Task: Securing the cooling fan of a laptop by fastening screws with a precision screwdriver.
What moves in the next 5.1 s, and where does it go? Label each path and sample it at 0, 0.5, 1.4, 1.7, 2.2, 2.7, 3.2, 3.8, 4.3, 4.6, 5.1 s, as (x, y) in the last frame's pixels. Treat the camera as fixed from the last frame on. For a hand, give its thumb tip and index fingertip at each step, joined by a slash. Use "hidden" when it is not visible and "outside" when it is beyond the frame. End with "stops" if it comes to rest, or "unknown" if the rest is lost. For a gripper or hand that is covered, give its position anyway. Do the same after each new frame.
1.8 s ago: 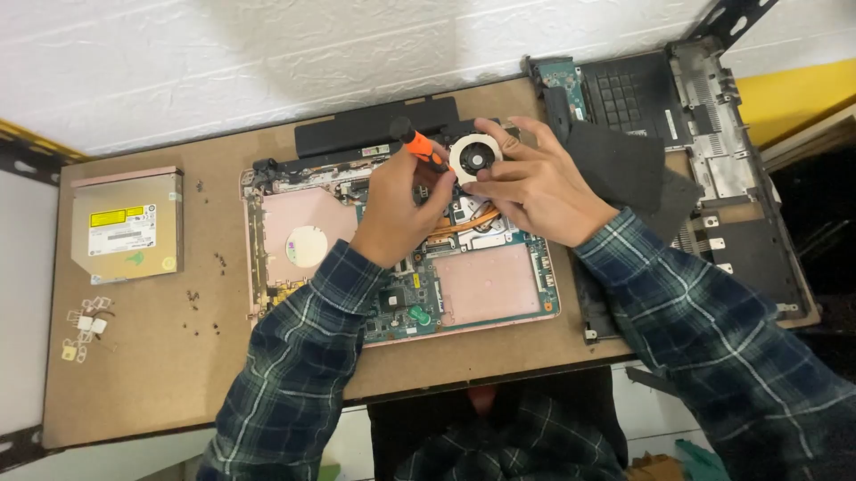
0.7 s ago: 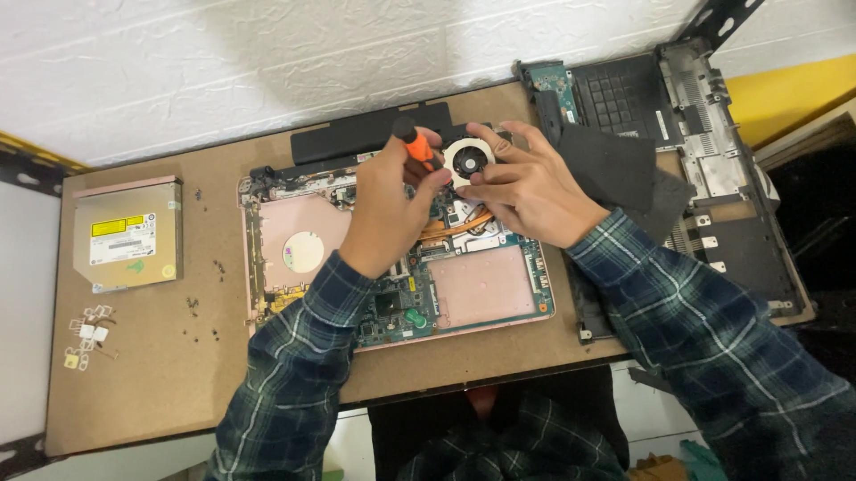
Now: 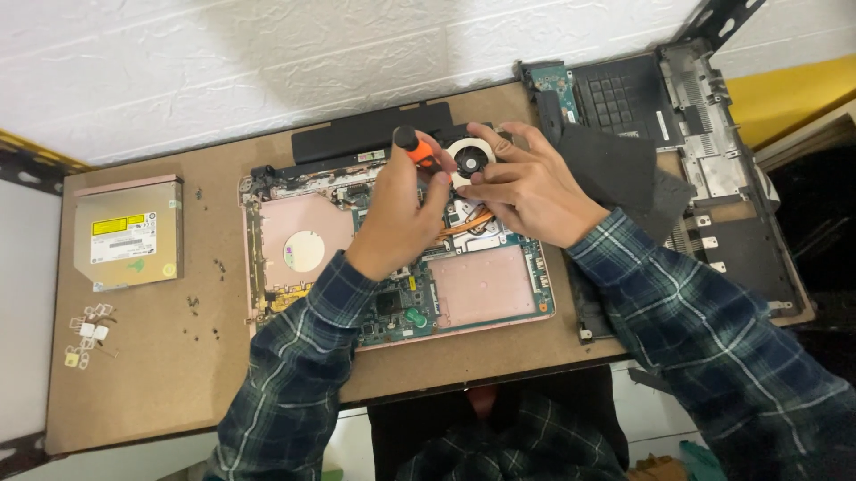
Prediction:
orange and black precision screwdriver: (424, 155) (422, 153) (425, 151) (435, 166) (436, 160) (406, 150) (414, 154) stops
left hand: (444, 170)/(441, 153) (465, 167)/(437, 147) (445, 164)/(439, 144) (448, 184)/(452, 162) (449, 177)/(448, 153) (437, 147)/(416, 141) (446, 154)/(424, 147) (447, 154)/(426, 148) stops

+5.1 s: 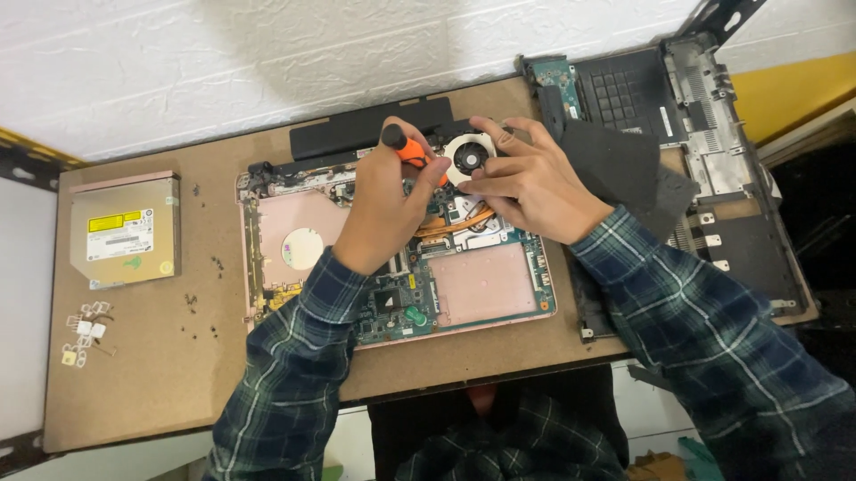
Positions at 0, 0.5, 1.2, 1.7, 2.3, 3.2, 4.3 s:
orange and black precision screwdriver: (415, 154) (415, 156) (435, 147) (443, 146) (444, 145) (450, 151) (437, 147)
left hand: (446, 156)/(427, 150) (446, 157)/(427, 150) (456, 162)/(444, 139) (465, 154)/(449, 143) (457, 161)/(448, 139) (484, 163)/(464, 142) (463, 158)/(443, 132)

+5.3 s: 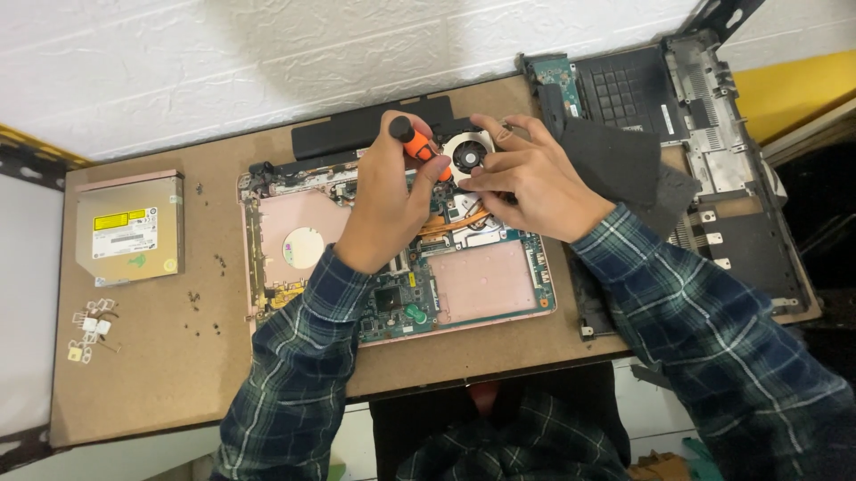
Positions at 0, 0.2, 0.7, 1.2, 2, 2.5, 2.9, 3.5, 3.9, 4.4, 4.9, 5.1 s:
orange and black precision screwdriver: (423, 148) (425, 149) (437, 141) (427, 145) (422, 146) (429, 147) (430, 135) (434, 136) (428, 143) (435, 145) (429, 145) (440, 142)
left hand: (443, 153)/(425, 134) (442, 153)/(430, 135) (458, 142)/(447, 133) (432, 162)/(428, 138) (434, 158)/(426, 129) (440, 160)/(432, 133) (436, 154)/(431, 123) (442, 157)/(432, 117) (470, 153)/(444, 131) (466, 151)/(451, 136) (464, 149)/(439, 116) (464, 148)/(453, 118)
right hand: (481, 192)/(468, 189) (480, 193)/(467, 190) (478, 191)/(468, 190) (479, 191)/(467, 190) (477, 190)/(468, 190) (479, 191)/(469, 189) (477, 192)/(467, 191) (440, 176)/(424, 143) (464, 161)/(465, 177) (421, 176)/(433, 184) (409, 191)/(417, 173) (422, 171)/(433, 170)

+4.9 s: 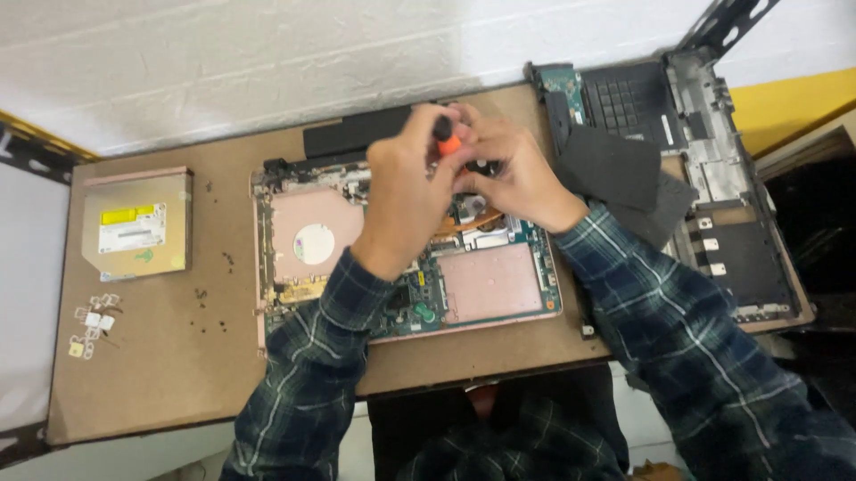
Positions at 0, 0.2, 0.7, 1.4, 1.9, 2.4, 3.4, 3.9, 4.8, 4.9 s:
orange and black precision screwdriver: (449, 144) (461, 142) (458, 144) (469, 141) (469, 137) (457, 137) (461, 140) (460, 137) (466, 146) (467, 145)
left hand: (483, 149)/(461, 117) (483, 148)/(475, 118) (475, 147)/(469, 113) (488, 147)/(478, 95) (487, 149)/(470, 143) (472, 152)/(468, 115) (485, 150)/(466, 144) (485, 151)/(472, 140) (480, 164)/(469, 149) (473, 162)/(466, 153)
right hand: (427, 188)/(435, 172) (439, 171)/(449, 170) (448, 168)/(447, 169) (441, 175)/(443, 171) (443, 164)/(449, 164) (438, 167)/(440, 164) (442, 170)/(438, 167) (448, 173)/(454, 178) (435, 182)/(460, 174) (442, 185)/(463, 171)

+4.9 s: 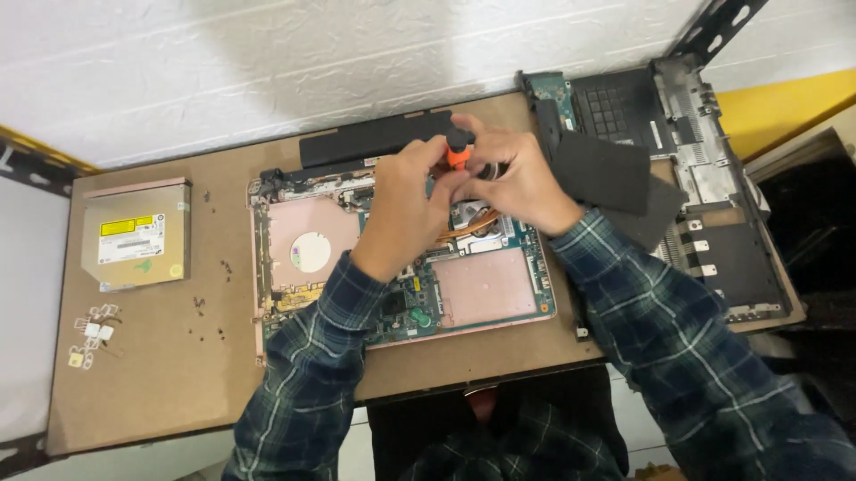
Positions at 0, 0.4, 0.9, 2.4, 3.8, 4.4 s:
orange and black precision screwdriver: (457, 155) (347, 110) (344, 114) (87, 94) (148, 318) (164, 338)
left hand: (463, 172)/(457, 163) (358, 111)/(352, 92) (361, 111)/(354, 100) (81, 89)/(82, 43) (147, 328)/(135, 315) (209, 336)/(212, 325)
right hand: (434, 194)/(455, 181) (500, 176)/(459, 189) (490, 196)/(463, 198) (455, 180)/(457, 166) (456, 178)/(454, 160) (457, 179)/(453, 159)

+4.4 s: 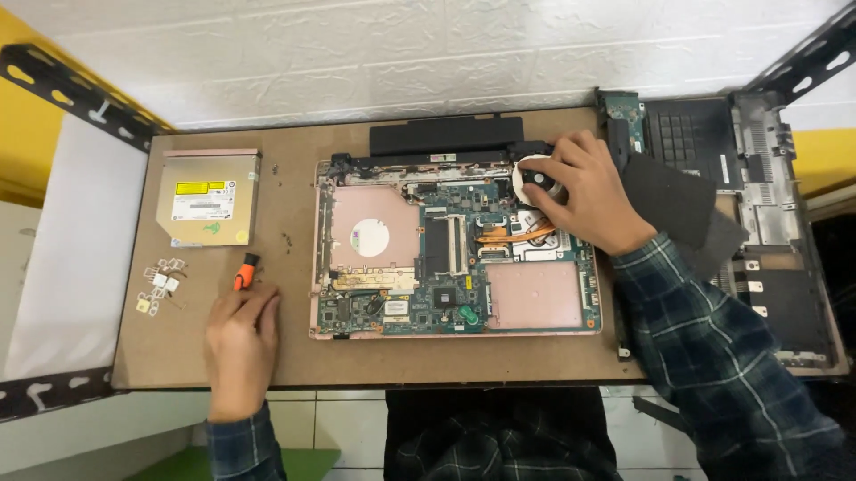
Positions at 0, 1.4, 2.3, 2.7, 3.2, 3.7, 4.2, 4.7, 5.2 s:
tiny black screw: hidden (544, 322) hidden hidden hidden (466, 324) (485, 298) (495, 288) (509, 286)
left hand: (270, 300)/(272, 290) (540, 333)/(487, 251) (267, 303)/(237, 270) (265, 311)/(239, 285) (250, 303)/(223, 279) (458, 325)/(429, 284) (473, 300)/(452, 276) (489, 295)/(445, 262) (511, 298)/(469, 240)
right hand: (524, 186)/(522, 166) (564, 342)/(555, 325) (549, 195)/(547, 179) (551, 199)/(549, 183) (551, 197)/(549, 185) (471, 330)/(467, 317) (488, 309)/(487, 302) (500, 291)/(507, 288) (517, 286)/(518, 293)

